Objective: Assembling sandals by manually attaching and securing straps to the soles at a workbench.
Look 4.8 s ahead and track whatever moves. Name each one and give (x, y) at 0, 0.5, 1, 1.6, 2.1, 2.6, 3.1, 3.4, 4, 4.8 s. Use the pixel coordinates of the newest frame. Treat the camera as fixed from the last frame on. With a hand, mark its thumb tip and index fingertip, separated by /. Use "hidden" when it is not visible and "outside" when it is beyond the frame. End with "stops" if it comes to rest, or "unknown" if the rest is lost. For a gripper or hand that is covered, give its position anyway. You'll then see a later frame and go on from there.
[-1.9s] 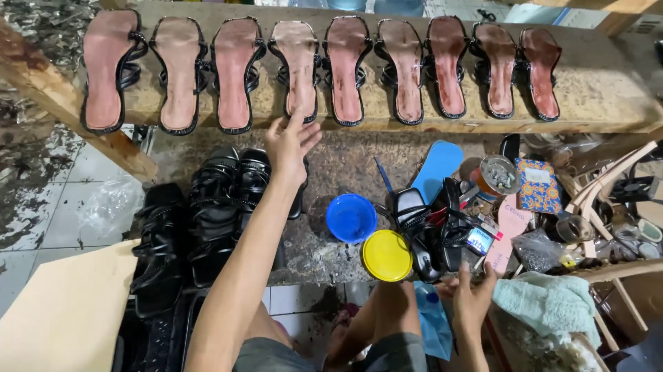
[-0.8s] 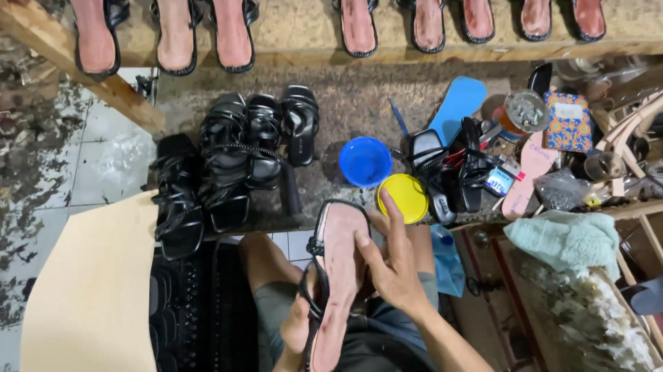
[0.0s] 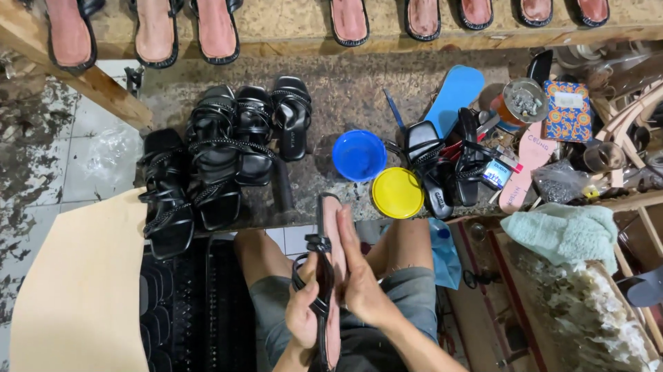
black strappy sandal with glue-stained pink sole: (327, 279) (329, 284) (301, 263) (315, 260) (311, 254) (309, 253) (316, 247) (303, 237) (293, 137) (287, 4)
left hand: (313, 282)/(328, 261) (313, 291)/(315, 262) (283, 276)/(276, 245) (298, 267)/(295, 232) (299, 252)/(298, 220) (288, 256)/(283, 220) (291, 247)/(289, 211) (284, 241)/(276, 204) (274, 214)/(290, 193) (321, 244)/(331, 240)
right hand: (359, 268)/(344, 213) (370, 264)/(341, 237) (341, 311)/(320, 284) (360, 256)/(354, 225) (339, 301)/(333, 284) (349, 301)/(327, 274) (347, 320)/(332, 284) (347, 275)/(320, 263) (323, 210)/(347, 158) (288, 15)/outside

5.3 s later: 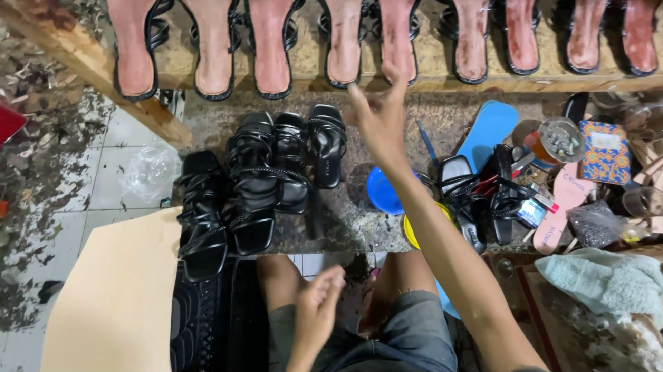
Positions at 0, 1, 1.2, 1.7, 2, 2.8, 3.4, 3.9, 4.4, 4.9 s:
black strappy sandal with pale pink sole: (252, 207) (252, 207) (252, 207) (262, 229) (263, 227) (361, 328) (362, 363) (360, 340) (392, 352) (396, 361)
black sandal with braided strap: (275, 168) (269, 167) (270, 178) (302, 224) stops
left hand: (339, 281)/(341, 268) (260, 168)/(246, 162) (253, 176)/(242, 168) (256, 254)/(236, 249) (258, 248)/(245, 242) (256, 276)/(247, 262) (348, 351)/(367, 301) (359, 367)/(358, 290) outside/(392, 320) outside/(400, 330)
right hand: (353, 87)/(381, 66) (305, 178)/(297, 135) (307, 184)/(296, 142) (304, 248)/(289, 204) (320, 276)/(303, 240) (389, 340)/(382, 324) (387, 238)/(398, 201) (392, 228)/(402, 201) outside/(407, 311) outside/(407, 354)

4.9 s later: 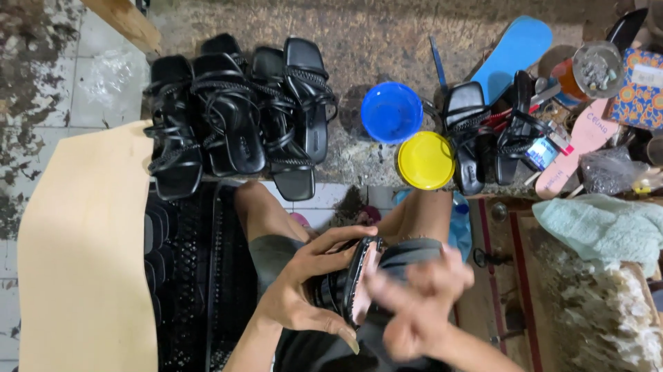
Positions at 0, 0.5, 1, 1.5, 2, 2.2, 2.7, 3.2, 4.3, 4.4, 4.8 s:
black strappy sandal with pale pink sole: (357, 282) (368, 275) (370, 271) (364, 278) (359, 280) (357, 279) (350, 284) (334, 281) (348, 301) stops
left hand: (349, 336)/(363, 248) (359, 327)/(370, 241) (356, 334)/(369, 238) (351, 319)/(367, 236) (344, 307)/(366, 231) (343, 300)/(366, 231) (341, 289)/(361, 222) (323, 261)/(345, 215) (352, 285)/(373, 221) (351, 285)/(372, 222) (353, 288)/(368, 223)
right hand: (406, 316)/(372, 276) (380, 350)/(365, 301) (386, 339)/(369, 285) (389, 321)/(372, 274) (387, 325)/(372, 263) (381, 333)/(361, 284) (366, 332)/(356, 287) (393, 174)/(401, 151) (383, 328)/(373, 269) (380, 330)/(367, 283) (378, 330)/(369, 290)

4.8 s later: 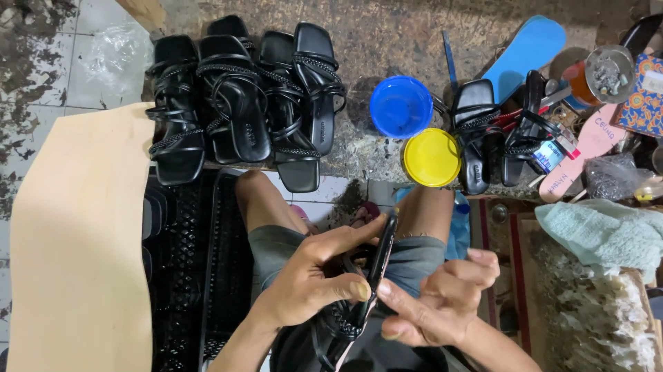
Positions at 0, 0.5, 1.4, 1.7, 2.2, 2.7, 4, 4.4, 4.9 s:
black strappy sandal with pale pink sole: (363, 297) (356, 296) (329, 262) (330, 266) (362, 282) (339, 271) (370, 274) (380, 274) (377, 279)
left hand: (369, 281)/(382, 216) (357, 276)/(378, 219) (307, 247)/(306, 271) (309, 257)/(316, 276) (337, 298)/(350, 284) (314, 274)/(322, 287) (342, 301)/(360, 263) (359, 312)/(388, 264) (350, 310)/(372, 268)
right hand: (390, 326)/(382, 285) (369, 277)/(384, 271) (389, 133)/(401, 104) (416, 151)/(399, 149) (404, 299)/(386, 257) (403, 160)/(413, 140) (409, 308)/(397, 264) (407, 319)/(401, 268) (406, 344)/(392, 303)

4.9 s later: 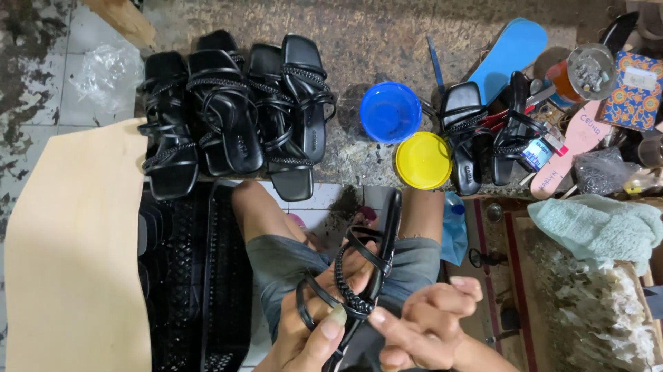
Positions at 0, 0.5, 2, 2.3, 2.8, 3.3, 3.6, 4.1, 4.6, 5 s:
black strappy sandal with pale pink sole: (365, 284) (369, 287) (330, 262) (361, 265) (363, 268) (355, 267) (346, 257) (328, 253) (363, 255) (366, 256)
left hand: (338, 316)/(360, 273) (342, 315)/(373, 276) (307, 258)/(330, 256) (330, 269)/(327, 290) (333, 274)/(323, 296) (338, 268)/(364, 254) (329, 255)/(364, 236) (313, 238)/(346, 215) (341, 257)/(350, 288) (343, 268)/(380, 267)
right hand: (396, 347)/(381, 306) (380, 347)/(387, 298) (401, 169)/(384, 164) (381, 309)/(366, 261) (385, 318)/(382, 266) (361, 320)/(363, 272) (358, 305)/(360, 284) (387, 134)/(396, 125) (378, 304)/(372, 255) (383, 316)/(375, 266)

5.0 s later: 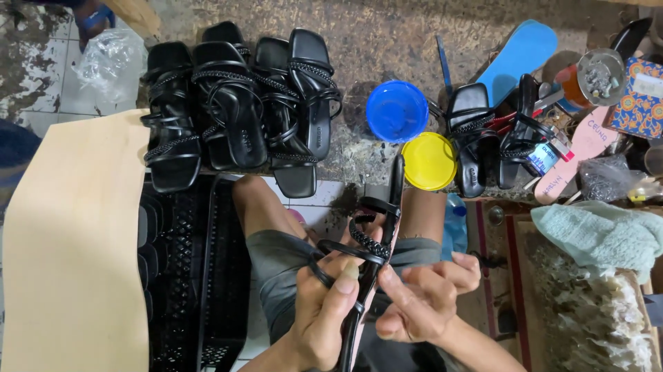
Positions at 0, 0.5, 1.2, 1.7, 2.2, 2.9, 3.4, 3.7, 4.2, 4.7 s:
black strappy sandal with pale pink sole: (373, 260) (373, 257) (376, 257) (369, 257) (346, 238) (372, 251) (369, 251) (368, 248) (372, 246) (337, 226)
left hand: (350, 273)/(387, 271) (349, 271)/(380, 276) (352, 276)/(384, 278) (347, 265)/(372, 276) (329, 254)/(343, 261) (351, 249)/(375, 273) (343, 254)/(381, 254) (343, 254)/(388, 236) (348, 251)/(391, 231) (316, 218)/(339, 193)
right hand: (388, 321)/(381, 270) (393, 336)/(388, 280) (379, 351)/(373, 299) (388, 341)/(367, 293) (387, 134)/(395, 125) (381, 345)/(363, 298) (380, 365)/(359, 317) (379, 363)/(360, 316) (378, 364)/(360, 315) (390, 155)/(400, 131)

